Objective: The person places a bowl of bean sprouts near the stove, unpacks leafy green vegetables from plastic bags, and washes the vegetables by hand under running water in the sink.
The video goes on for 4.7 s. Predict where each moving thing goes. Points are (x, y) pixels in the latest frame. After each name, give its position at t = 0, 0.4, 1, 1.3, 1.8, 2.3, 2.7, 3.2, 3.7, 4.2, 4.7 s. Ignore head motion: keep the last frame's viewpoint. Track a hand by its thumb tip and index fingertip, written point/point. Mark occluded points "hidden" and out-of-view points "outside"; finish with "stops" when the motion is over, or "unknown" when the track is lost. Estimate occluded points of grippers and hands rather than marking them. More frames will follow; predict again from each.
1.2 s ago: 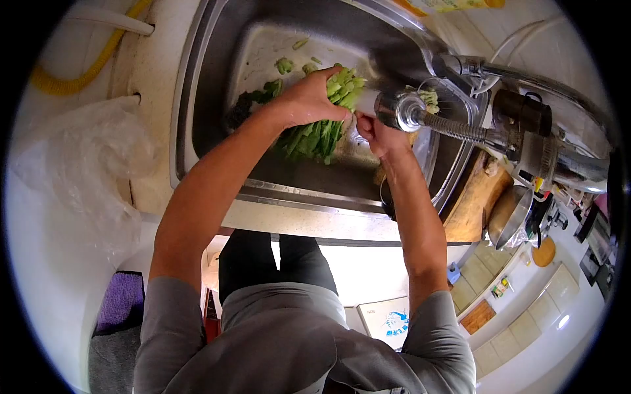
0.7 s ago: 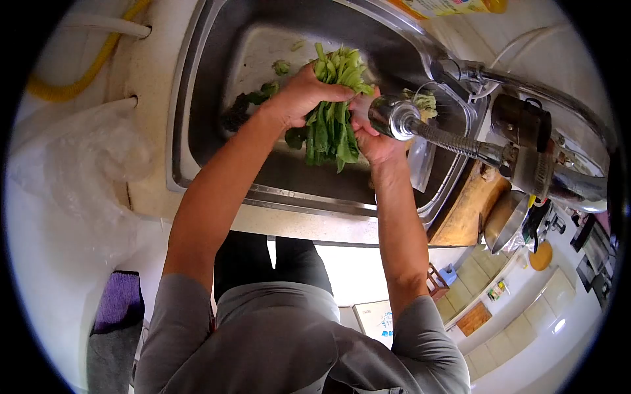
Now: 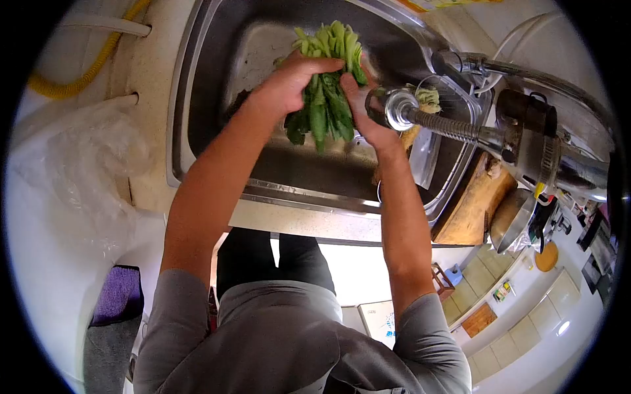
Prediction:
bunch of leafy green vegetables: (323, 87) (323, 92) (324, 87) (318, 82) (327, 85) (338, 84) (338, 72) (231, 68) (305, 105) (320, 101) (303, 78)
left hand: (338, 61)/(345, 53) (323, 63)/(338, 65) (336, 57)/(352, 39) (325, 48)/(339, 36) (341, 50)/(349, 50) (360, 63)/(359, 52) (371, 61)/(357, 46) (248, 45)/(234, 27) (328, 105)/(332, 73) (341, 104)/(344, 80) (327, 66)/(325, 46)
right hand: (341, 74)/(347, 65) (344, 81)/(335, 78) (368, 84)/(351, 81) (342, 103)/(356, 78) (343, 95)/(354, 80) (344, 76)/(361, 56) (356, 94)/(363, 82) (278, 91)/(280, 77) (339, 96)/(340, 81) (359, 98)/(362, 84) (340, 118)/(340, 110)

